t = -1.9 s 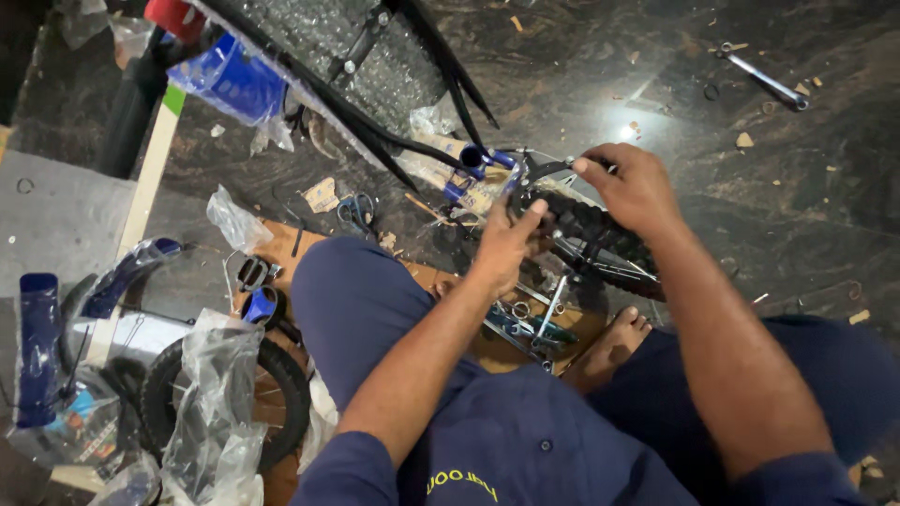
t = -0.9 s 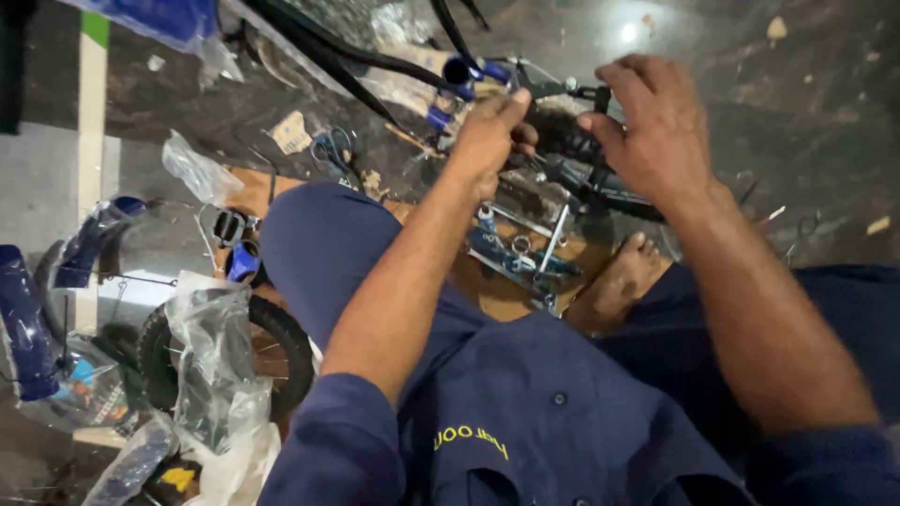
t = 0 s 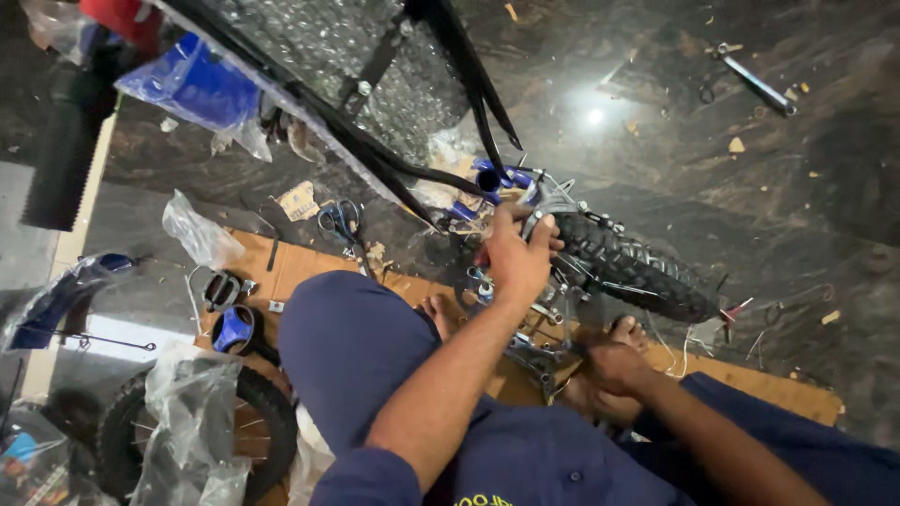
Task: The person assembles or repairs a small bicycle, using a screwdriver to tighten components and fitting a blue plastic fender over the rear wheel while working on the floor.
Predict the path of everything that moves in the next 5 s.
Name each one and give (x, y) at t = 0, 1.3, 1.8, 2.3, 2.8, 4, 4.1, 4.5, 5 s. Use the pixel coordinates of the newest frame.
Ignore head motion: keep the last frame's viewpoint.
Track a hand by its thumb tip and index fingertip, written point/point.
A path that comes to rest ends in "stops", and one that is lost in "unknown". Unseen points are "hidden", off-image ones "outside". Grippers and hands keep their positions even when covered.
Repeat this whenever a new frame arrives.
black brake caliper: (548, 212) (588, 136) (592, 137) (591, 138) (590, 134) (547, 193) (546, 192) (537, 188) (530, 183)
green-handled screwdriver: (555, 351) (716, 182) (669, 181) (659, 194) (644, 193) (549, 345) (545, 330) (538, 332) (538, 332)
left hand: (549, 218)/(534, 212) (596, 170)/(592, 155) (603, 167)/(591, 161) (605, 161)/(590, 161) (599, 162)/(587, 159) (547, 203)/(530, 190) (542, 203)/(529, 190) (525, 192)/(520, 187) (501, 207)/(518, 215)
right hand: (591, 358)/(593, 339) (820, 216)/(804, 183) (757, 243)/(710, 195) (745, 250)/(705, 208) (709, 237)/(685, 199) (587, 352)/(577, 337) (587, 361)/(573, 329) (575, 201)/(583, 181) (571, 199)/(585, 186)

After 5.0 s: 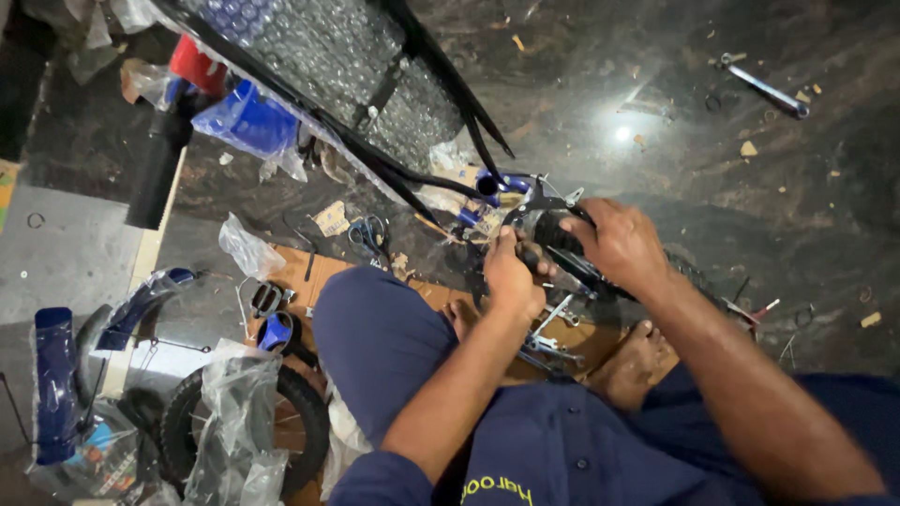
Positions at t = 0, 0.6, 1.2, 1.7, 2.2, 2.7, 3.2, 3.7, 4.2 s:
long blue plastic fender: (55, 384) (55, 384) (55, 384) (55, 384) (55, 384) (55, 384) (55, 384) (47, 380) outside
left hand: (504, 230)/(520, 237) (536, 245)/(541, 243) (550, 252)/(556, 242) (542, 293)/(509, 260) (217, 395)/(211, 397) (135, 404)/(112, 416) (139, 374)/(111, 372) (96, 364)/(82, 368) outside
right hand: (564, 222)/(579, 210) (578, 220)/(588, 197) (589, 205)/(592, 198) (588, 204)/(597, 191) (602, 299)/(613, 290) (564, 339)/(573, 329) (566, 349)/(578, 337) (567, 367)/(580, 352) (558, 373)/(567, 343)

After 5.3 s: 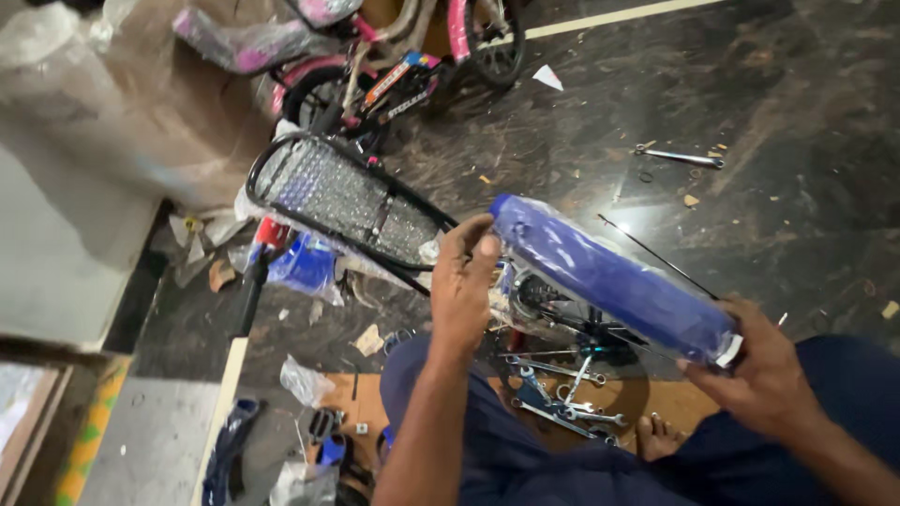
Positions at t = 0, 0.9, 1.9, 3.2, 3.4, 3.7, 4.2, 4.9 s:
black brake caliper: hidden (538, 288) (555, 274) (553, 257) (554, 259) (552, 265) (562, 273) (553, 276)
long blue plastic fender: (615, 281) (684, 316) (653, 309) (638, 293) (637, 293) (633, 296) (629, 293) (664, 312)
left hand: (491, 242)/(488, 220) (528, 308)/(518, 305) (560, 307)/(553, 308) (553, 297)/(541, 270) (557, 301)/(546, 276) (563, 298)/(551, 277) (572, 308)/(550, 284) (572, 310)/(538, 295)
right hand: (685, 365)/(716, 299) (752, 356)/(758, 296) (707, 350)/(720, 295) (672, 331)/(675, 264) (671, 331)/(671, 263) (665, 335)/(669, 267) (625, 310)/(630, 245) (567, 284)/(552, 275)

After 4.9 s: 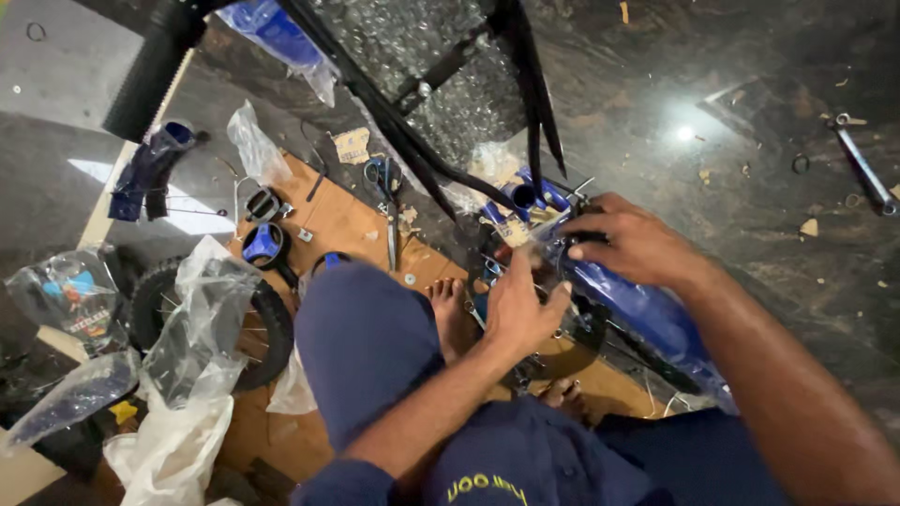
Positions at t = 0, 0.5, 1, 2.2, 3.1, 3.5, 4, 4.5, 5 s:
black brake caliper: (565, 233) (560, 243) (562, 244) (559, 252) (557, 247) (557, 245) (558, 237) (569, 250) (566, 252)
long blue plastic fender: (650, 315) (638, 310) (632, 311) (626, 313) (622, 306) (620, 303) (619, 303) (644, 309) (634, 319)
left hand: (564, 289)/(532, 246) (574, 257)/(564, 241) (573, 264)/(559, 235) (547, 336)/(534, 300) (438, 374)/(428, 356) (581, 383)/(580, 380) (585, 381)/(587, 377) (533, 288)/(539, 270) (532, 258)/(547, 242)

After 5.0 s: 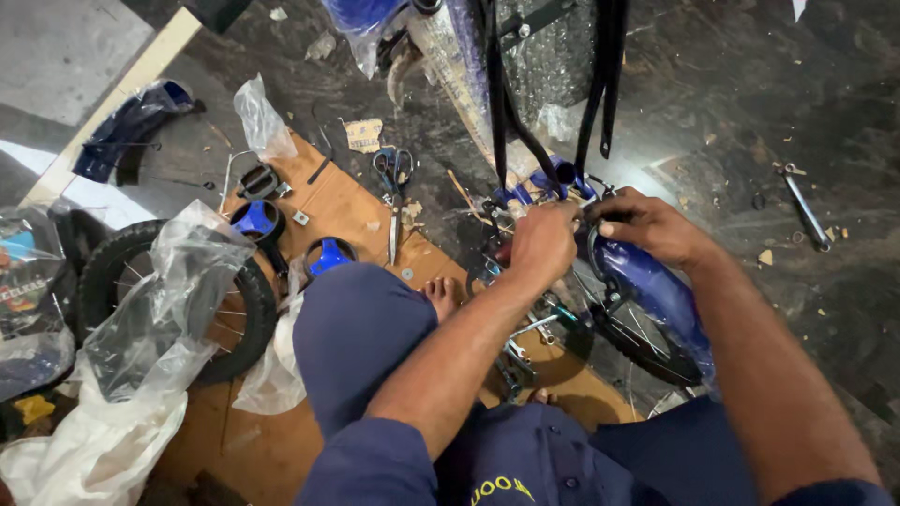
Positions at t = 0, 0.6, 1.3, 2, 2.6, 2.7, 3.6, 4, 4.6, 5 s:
black brake caliper: (595, 225) (591, 225) (590, 228) (589, 230) (579, 228) (574, 224) (571, 227) (570, 227) (576, 225) (578, 223)
long blue plastic fender: (657, 291) (657, 294) (656, 298) (664, 309) (662, 319) (664, 316) (662, 317) (659, 319) (666, 318) (672, 316)
left hand: (563, 227)/(578, 214) (573, 230)/(577, 221) (572, 232)/(581, 204) (568, 237)/(585, 211) (560, 230)/(577, 199) (549, 227)/(561, 199) (550, 233)/(546, 214) (557, 238)/(554, 217) (554, 236)/(568, 223) (564, 233)/(569, 214)
right hand: (602, 231)/(590, 217) (598, 229)/(586, 217) (597, 231)/(585, 216) (579, 277)/(588, 209) (573, 283)/(593, 201) (570, 281)/(588, 200) (567, 283)/(582, 204) (567, 282)/(583, 205) (573, 278)/(589, 204) (577, 282)/(592, 202)

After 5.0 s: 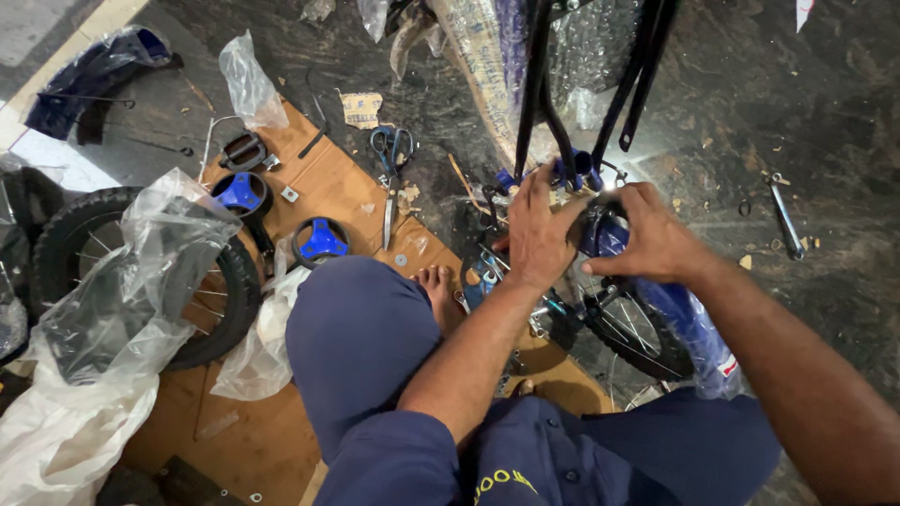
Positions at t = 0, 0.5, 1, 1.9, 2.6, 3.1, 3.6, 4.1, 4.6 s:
left hand: (580, 221)/(587, 203) (583, 224)/(592, 205) (570, 228)/(595, 207) (573, 224)/(592, 221) (572, 234)/(585, 217) (568, 235)/(586, 222) (579, 240)/(589, 224) (561, 242)/(585, 227) (572, 249)/(580, 231)

